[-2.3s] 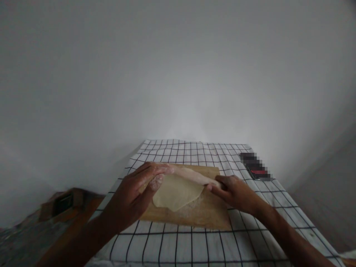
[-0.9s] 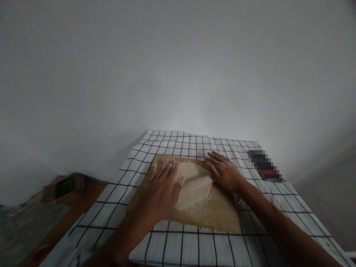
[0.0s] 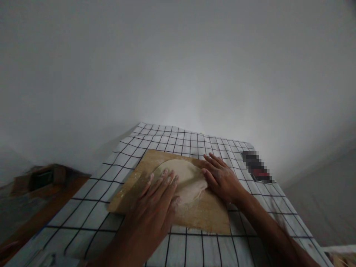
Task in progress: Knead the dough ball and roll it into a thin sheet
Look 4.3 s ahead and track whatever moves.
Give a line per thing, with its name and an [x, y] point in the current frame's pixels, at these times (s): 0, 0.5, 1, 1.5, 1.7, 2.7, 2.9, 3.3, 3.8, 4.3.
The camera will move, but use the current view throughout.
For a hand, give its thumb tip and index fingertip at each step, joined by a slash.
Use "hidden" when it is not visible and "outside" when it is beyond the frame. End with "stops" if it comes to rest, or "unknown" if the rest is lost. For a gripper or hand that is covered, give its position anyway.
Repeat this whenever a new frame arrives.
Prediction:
wooden rolling pin: [186, 194] [185, 195] [185, 185] [184, 196] [185, 193] [186, 185] [185, 184] [186, 195] [187, 185] [190, 196]
left hand: [175, 207]/[183, 183] [178, 208]/[178, 179] unknown
right hand: [205, 173]/[199, 164] [213, 191]/[204, 174] [195, 158]/[190, 156] [212, 190]/[205, 172] [207, 176]/[201, 164] [202, 158]/[196, 155] [198, 156]/[192, 154] [218, 191]/[211, 177] [203, 156]/[198, 155] [222, 194]/[216, 177]

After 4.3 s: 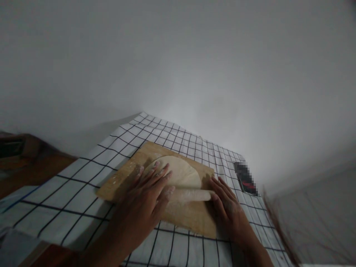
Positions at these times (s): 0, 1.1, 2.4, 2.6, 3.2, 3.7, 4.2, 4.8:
wooden rolling pin: [184, 195] [169, 187] [167, 203] [170, 194] [169, 201] [168, 193] [172, 188] [164, 200]
pale dough sheet: [176, 177] [172, 178] [175, 183] [176, 183] [176, 183] [176, 183] [172, 182] [176, 185]
left hand: [172, 191]/[177, 172] [152, 164]/[165, 156] [138, 199]/[152, 174] [156, 172]/[164, 159] [135, 199]/[155, 180] [134, 180]/[149, 174] [168, 159]/[178, 151] [138, 186]/[157, 169]
right hand: [213, 198]/[210, 181] [192, 192]/[193, 178] [200, 199]/[197, 183] [200, 197]/[198, 182] [198, 200]/[196, 190] [185, 218]/[187, 211] [194, 204]/[190, 194] [188, 212]/[183, 202]

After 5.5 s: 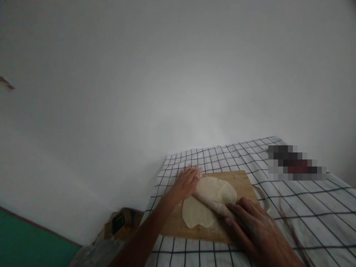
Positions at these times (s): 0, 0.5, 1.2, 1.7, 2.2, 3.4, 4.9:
wooden rolling pin: [210, 203] [206, 210] [214, 201] [212, 202] [208, 212] [209, 210] [211, 207]
left hand: [198, 179]/[202, 171] [185, 197]/[191, 183] [204, 174]/[207, 168] [198, 181]/[205, 172] [188, 205]/[192, 187] [188, 208]/[190, 188] [190, 208]/[195, 189]

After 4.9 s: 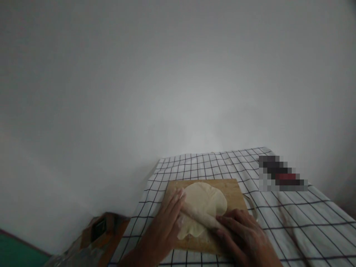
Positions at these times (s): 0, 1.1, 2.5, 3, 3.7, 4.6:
wooden rolling pin: [201, 218] [222, 203] [225, 201] [220, 204] [214, 209] [216, 206]
left hand: [180, 218]/[186, 198] [223, 175]/[227, 171] [224, 174]/[228, 168] [210, 180]/[217, 174] unknown
right hand: [222, 234]/[216, 222] [236, 221]/[225, 205] [238, 216]/[231, 204] [234, 218]/[227, 208] [228, 222]/[222, 216] [233, 218]/[226, 211]

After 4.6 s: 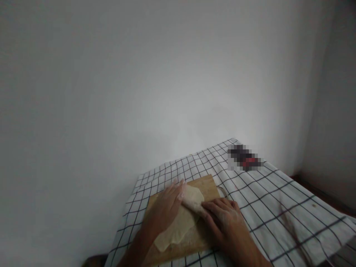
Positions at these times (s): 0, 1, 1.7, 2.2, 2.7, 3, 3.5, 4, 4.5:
wooden rolling pin: [194, 207] [210, 200] [215, 226] [214, 199] [214, 200] [213, 218] [213, 198] [214, 202] [199, 233]
left hand: [180, 198]/[185, 185] [202, 180]/[206, 171] [205, 244]/[202, 212] [204, 182]/[205, 172] unknown
right hand: [207, 213]/[200, 209] [233, 204]/[229, 203] [237, 210]/[233, 215] [240, 206]/[235, 196] [239, 207]/[234, 197] [238, 210]/[232, 208] [240, 209]/[234, 198] [239, 209]/[233, 201] [218, 236]/[219, 227]

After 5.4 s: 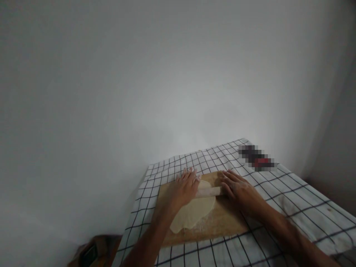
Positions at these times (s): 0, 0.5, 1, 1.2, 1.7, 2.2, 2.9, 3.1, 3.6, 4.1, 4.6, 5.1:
wooden rolling pin: [207, 192] [207, 211] [197, 188] [200, 191] [208, 208] [191, 189] [206, 205] [201, 200] [194, 191] [211, 205] [217, 182] [218, 183]
pale dough sheet: [192, 205] [191, 200] [195, 202] [197, 202] [188, 200] [194, 203] [187, 200] [188, 198] [194, 203] [188, 199] [194, 202] [191, 203]
left hand: [196, 183]/[199, 175] [201, 232]/[202, 206] [191, 192]/[187, 181] [195, 195]/[188, 182] [202, 226]/[197, 202] [184, 196]/[182, 185] [201, 230]/[199, 206] [198, 220]/[195, 198] [188, 195]/[183, 185] [200, 225]/[198, 202] [208, 179]/[208, 170] [211, 182]/[209, 173]
right hand: [224, 186]/[219, 182] [226, 205]/[220, 198] [199, 168]/[199, 168] [207, 172]/[204, 172] [231, 211]/[222, 191] [189, 165]/[192, 168] [234, 210]/[221, 190] [218, 189]/[210, 177] [199, 169]/[199, 169] [239, 206]/[230, 198] [231, 166]/[228, 170] [235, 176]/[229, 173]

